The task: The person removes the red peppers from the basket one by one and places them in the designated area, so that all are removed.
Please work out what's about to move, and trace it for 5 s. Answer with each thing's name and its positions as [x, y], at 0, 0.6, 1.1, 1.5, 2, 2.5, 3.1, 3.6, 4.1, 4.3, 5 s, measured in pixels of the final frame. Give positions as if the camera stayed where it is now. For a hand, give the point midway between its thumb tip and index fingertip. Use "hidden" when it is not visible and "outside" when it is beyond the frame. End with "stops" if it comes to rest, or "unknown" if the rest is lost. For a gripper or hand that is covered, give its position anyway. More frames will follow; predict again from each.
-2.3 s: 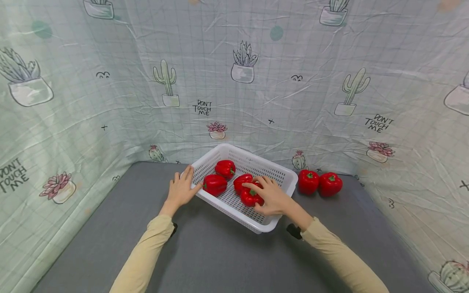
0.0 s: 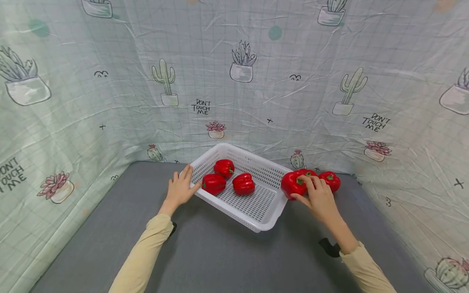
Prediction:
red bell pepper: [294, 185] [306, 188] [311, 192] [312, 193] stops
right hand: [296, 188] [312, 191] [315, 193] [314, 194] [312, 193] [311, 195] [313, 196] [314, 195] [312, 195] [312, 194] [307, 180]

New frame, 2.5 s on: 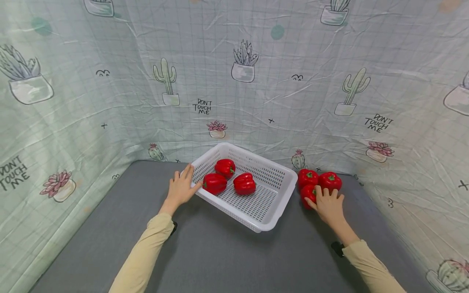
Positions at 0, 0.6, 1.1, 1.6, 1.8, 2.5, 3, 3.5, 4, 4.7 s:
right hand: [312, 196] [314, 197] [315, 196] [313, 196] [313, 195] [308, 181] [298, 158] [274, 142] [250, 145] [234, 162]

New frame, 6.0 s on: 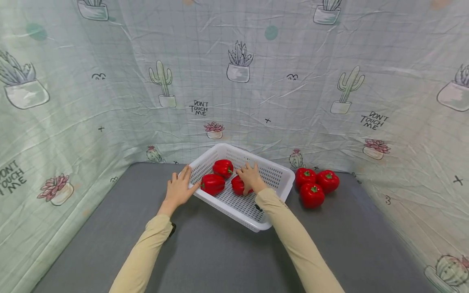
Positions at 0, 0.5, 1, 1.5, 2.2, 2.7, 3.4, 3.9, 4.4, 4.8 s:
red bell pepper: [240, 186] [240, 185] [238, 182] [236, 177] [239, 171] [252, 171] [270, 179] [283, 184] [298, 188] [310, 191]
right hand: [238, 183] [239, 182] [236, 179] [234, 174] [238, 173] [251, 172] [268, 180] [283, 185] [295, 187] [306, 189]

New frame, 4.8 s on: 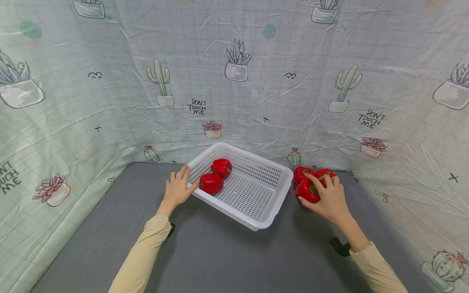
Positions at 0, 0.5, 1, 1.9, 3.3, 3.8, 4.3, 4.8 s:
red bell pepper: [309, 190] [322, 191] [331, 191] [338, 189] [332, 196] stops
right hand: [304, 187] [316, 188] [327, 189] [336, 182] [333, 190] [331, 189] [333, 189] [321, 171]

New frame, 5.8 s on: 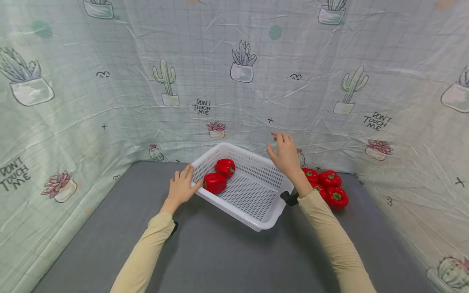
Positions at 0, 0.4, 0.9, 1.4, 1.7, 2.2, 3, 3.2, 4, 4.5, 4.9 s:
red bell pepper: [215, 183] [215, 183] [215, 183] [215, 183] [215, 183] [214, 184] [218, 186] [219, 186] [220, 183] [223, 184] [229, 186]
right hand: [269, 138] [246, 140] [229, 153] [216, 170] [211, 176] [209, 187] [215, 187] [216, 186] [216, 184] [220, 185] [226, 188]

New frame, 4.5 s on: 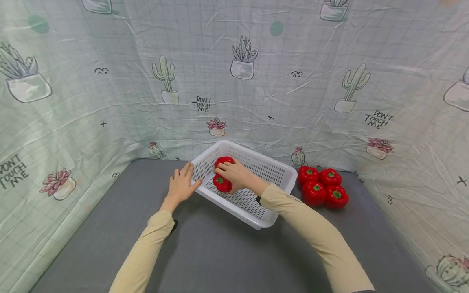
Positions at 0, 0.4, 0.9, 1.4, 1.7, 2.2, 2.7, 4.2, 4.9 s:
red bell pepper: [223, 182] [229, 184] [240, 188] [254, 191] [264, 192] [281, 193] [298, 198] [317, 212] [318, 212]
right hand: [220, 183] [226, 186] [236, 191] [250, 194] [259, 194] [275, 196] [294, 200] [315, 213] [317, 212]

